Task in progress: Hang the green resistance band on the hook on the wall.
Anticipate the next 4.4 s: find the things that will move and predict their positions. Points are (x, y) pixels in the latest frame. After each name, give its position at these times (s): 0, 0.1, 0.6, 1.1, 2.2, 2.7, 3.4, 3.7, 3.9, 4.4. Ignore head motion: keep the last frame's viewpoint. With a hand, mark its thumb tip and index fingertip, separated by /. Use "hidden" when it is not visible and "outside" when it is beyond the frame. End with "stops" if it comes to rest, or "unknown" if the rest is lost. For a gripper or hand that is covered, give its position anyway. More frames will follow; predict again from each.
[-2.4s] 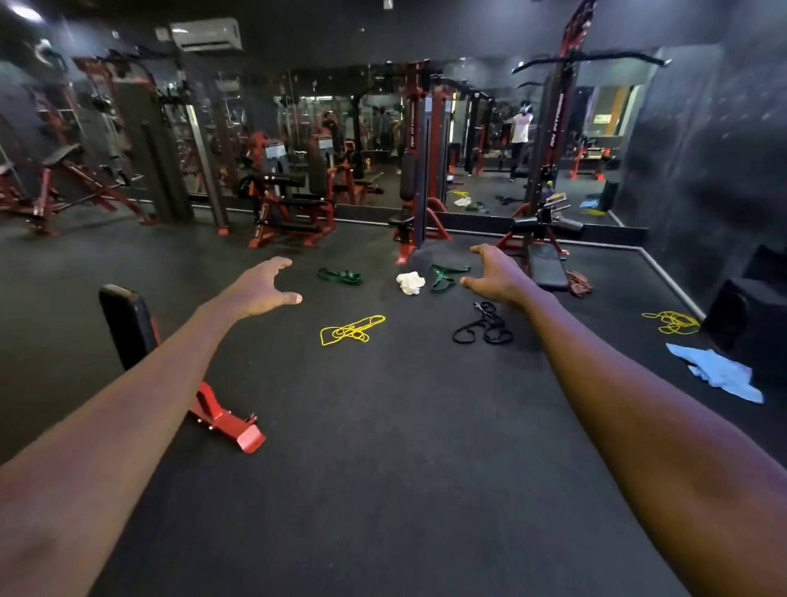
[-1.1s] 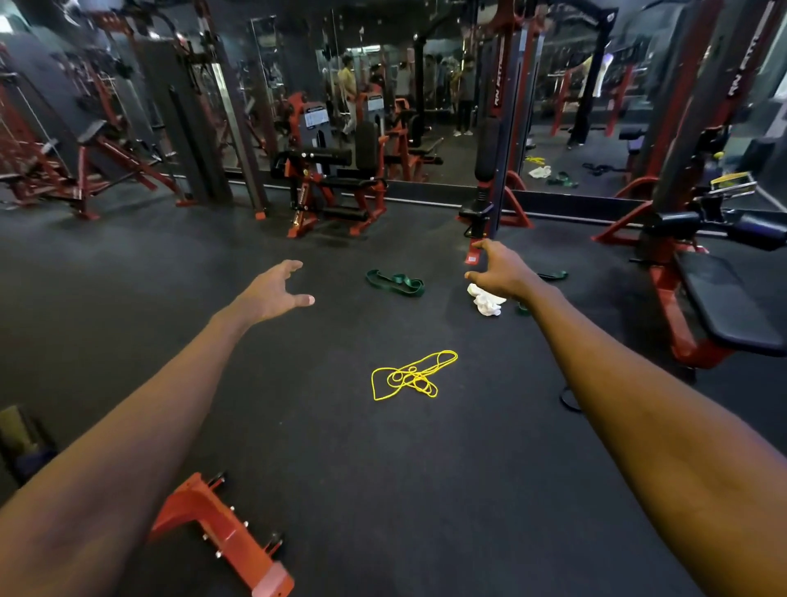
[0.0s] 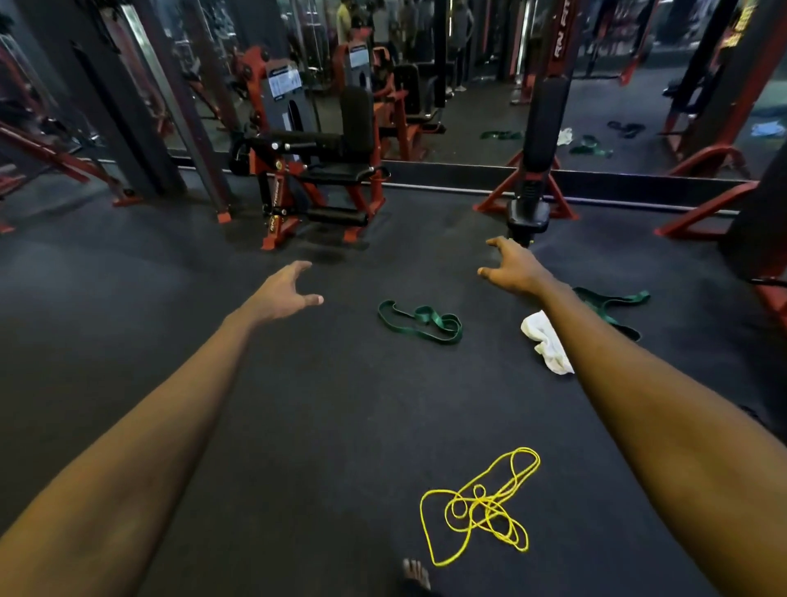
green resistance band: (422, 321) (422, 321) (422, 321) (422, 321) (419, 317) (414, 262) (477, 192) (532, 201) (575, 208) (731, 240)
left hand: (323, 301)/(308, 267) (324, 282)/(311, 253) (332, 230)/(328, 217) (360, 238)/(358, 232) (376, 312)/(377, 306) (400, 249)/(402, 244) (465, 176)/(479, 167) (519, 173)/(537, 161) (572, 173)/(594, 160) (737, 182)/(776, 167)
right hand: (480, 273)/(491, 244) (463, 257)/(475, 233) (414, 227)/(426, 217) (413, 245)/(421, 242) (407, 331)/(411, 334) (419, 254)/(425, 256) (496, 150)/(497, 149) (558, 141)/(562, 143) (610, 149)/(615, 153) outside

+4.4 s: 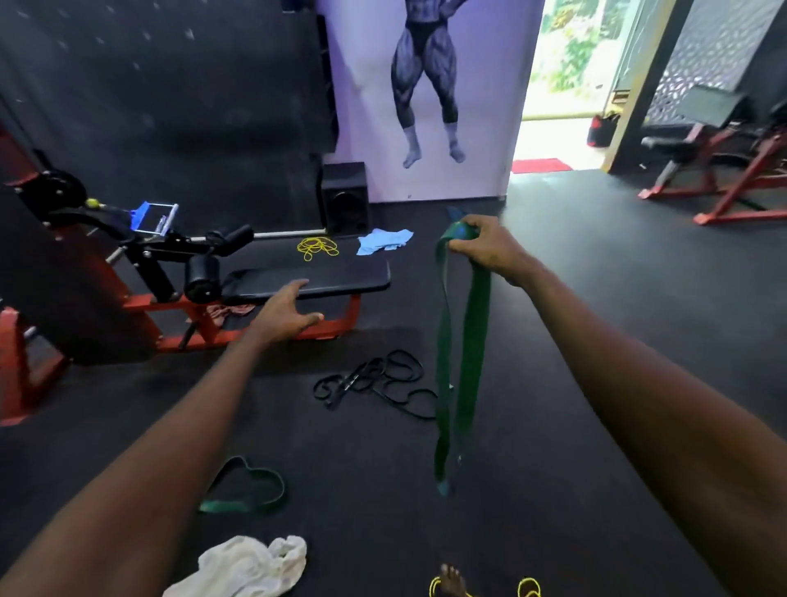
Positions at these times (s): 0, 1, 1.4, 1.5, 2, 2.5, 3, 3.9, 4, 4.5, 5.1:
green resistance band: (461, 345) (446, 177) (431, 153) (427, 147) (394, 140) (353, 121) (306, 115) (202, 111) (189, 108) (139, 104) (84, 95)
left hand: (322, 318)/(306, 284) (365, 159)/(352, 145) (364, 144)/(351, 132) (365, 136)/(351, 126) (342, 119)/(328, 110) (308, 106)/(294, 98) (266, 104)/(251, 97) (163, 96)/(147, 89) (152, 94)/(136, 87) (98, 85)/(83, 79) (55, 60)/(55, 56)
right hand: (449, 246)/(450, 241) (437, 116)/(440, 119) (421, 107)/(424, 109) (416, 104)/(419, 105) (379, 93)/(381, 94) (338, 78)/(339, 79) (286, 76)/(286, 77) (181, 66)/(180, 71) (168, 65)/(168, 70) (109, 63)/(111, 65) (59, 56)/(57, 55)

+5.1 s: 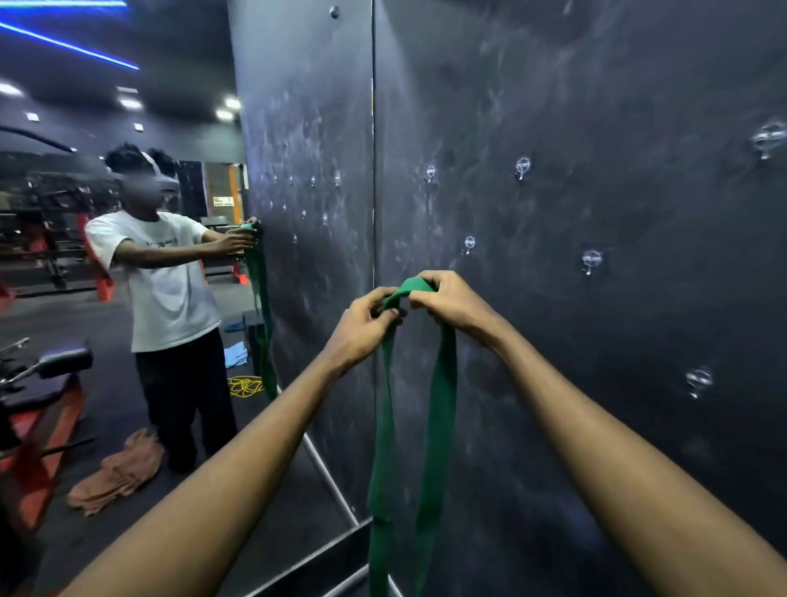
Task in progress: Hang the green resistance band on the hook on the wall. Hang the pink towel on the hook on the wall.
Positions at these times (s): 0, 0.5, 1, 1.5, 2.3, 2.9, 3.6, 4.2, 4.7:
green resistance band: (413, 425) (375, 335) (404, 289) (406, 272) (400, 277) (392, 291) stops
left hand: (389, 311)/(402, 295) (381, 236)/(380, 234) (404, 187)/(407, 183) (412, 172)/(417, 166) (412, 192)/(417, 189) (399, 210)/(403, 193) (527, 448)/(566, 443) outside unknown
right hand: (409, 300)/(405, 297) (394, 232)/(403, 235) (419, 188)/(424, 192) (426, 171)/(434, 168) (425, 191)/(431, 189) (430, 223)/(443, 211) outside unknown

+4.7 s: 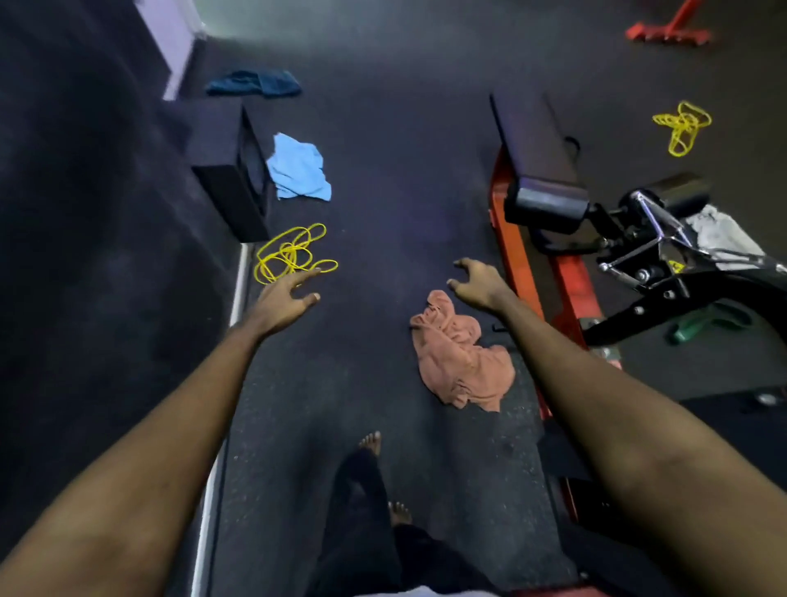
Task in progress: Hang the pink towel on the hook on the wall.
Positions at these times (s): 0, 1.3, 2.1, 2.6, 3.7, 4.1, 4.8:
pink towel: (459, 357) (447, 341) (436, 318) (414, 293) outside outside hidden
left hand: (318, 300)/(319, 272) (396, 340)/(395, 330) (382, 300)/(381, 288) (341, 280)/(330, 262) outside unknown
right hand: (450, 284)/(459, 268) (437, 330)/(439, 333) (419, 291)/(415, 293) (391, 261)/(386, 260) outside unknown

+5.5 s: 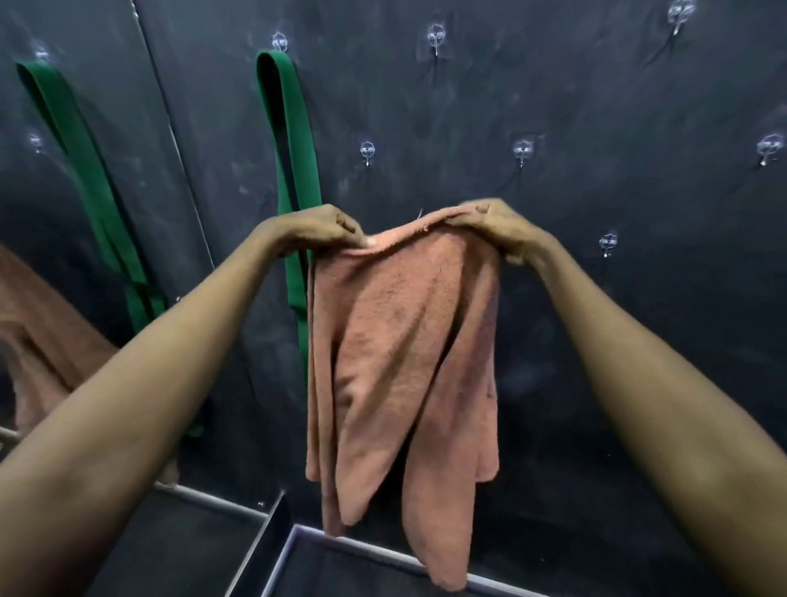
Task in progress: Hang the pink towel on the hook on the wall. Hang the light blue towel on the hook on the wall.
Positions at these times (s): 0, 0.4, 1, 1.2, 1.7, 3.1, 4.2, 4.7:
pink towel: (406, 375) (409, 335) (417, 317) (413, 325) (380, 290) (358, 341) (400, 449) hidden
left hand: (372, 239)/(353, 250) (344, 171)/(326, 200) (386, 176)/(395, 199) (384, 185)/(388, 197) (348, 150)/(350, 156) (360, 197)/(363, 193) (666, 358)/(691, 326) outside
right hand: (445, 225)/(453, 231) (471, 217)/(500, 220) (451, 171)/(433, 178) (413, 185)/(411, 213) (387, 142)/(389, 148) (373, 193)/(369, 190) outside unknown

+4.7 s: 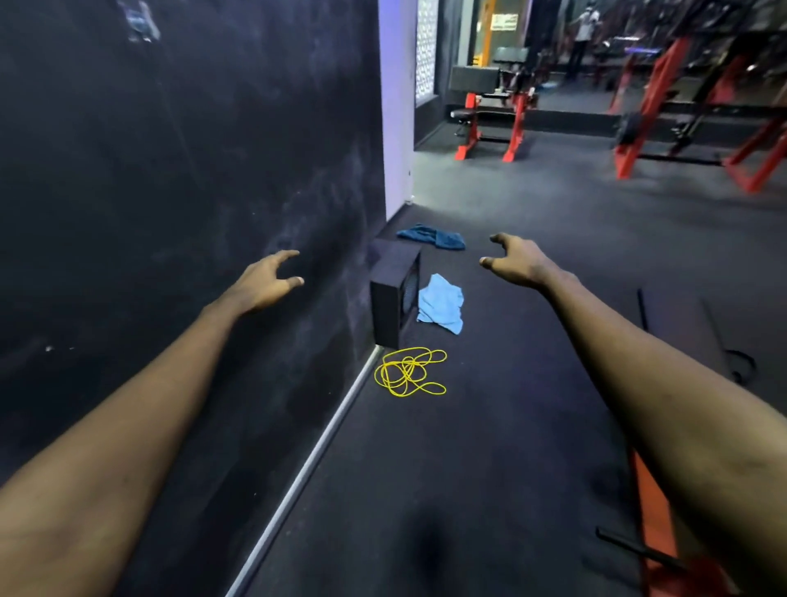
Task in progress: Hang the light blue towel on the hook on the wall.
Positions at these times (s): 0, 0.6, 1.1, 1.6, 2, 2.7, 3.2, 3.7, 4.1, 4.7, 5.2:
light blue towel: (440, 304) (440, 304) (440, 304) (440, 304) (440, 304) (440, 304) (440, 304) (437, 303) (443, 279) (456, 206) (454, 172)
left hand: (300, 280)/(296, 251) (386, 269)/(381, 255) (433, 235)/(426, 227) (439, 218)/(432, 214) (446, 211)/(437, 209) (448, 233)/(441, 235) (448, 274)/(441, 273) (445, 295)/(439, 294) (444, 274)/(438, 273) (439, 218)/(430, 219) (452, 189)/(441, 187)
right hand: (484, 260)/(494, 240) (508, 263)/(516, 252) (515, 227)/(518, 222) (501, 209)/(503, 207) (497, 200)/(498, 203) (477, 226)/(477, 229) (467, 271)/(468, 274) (455, 290)/(458, 294) (453, 265)/(453, 266) (451, 187)/(452, 194) (456, 139)/(451, 148)

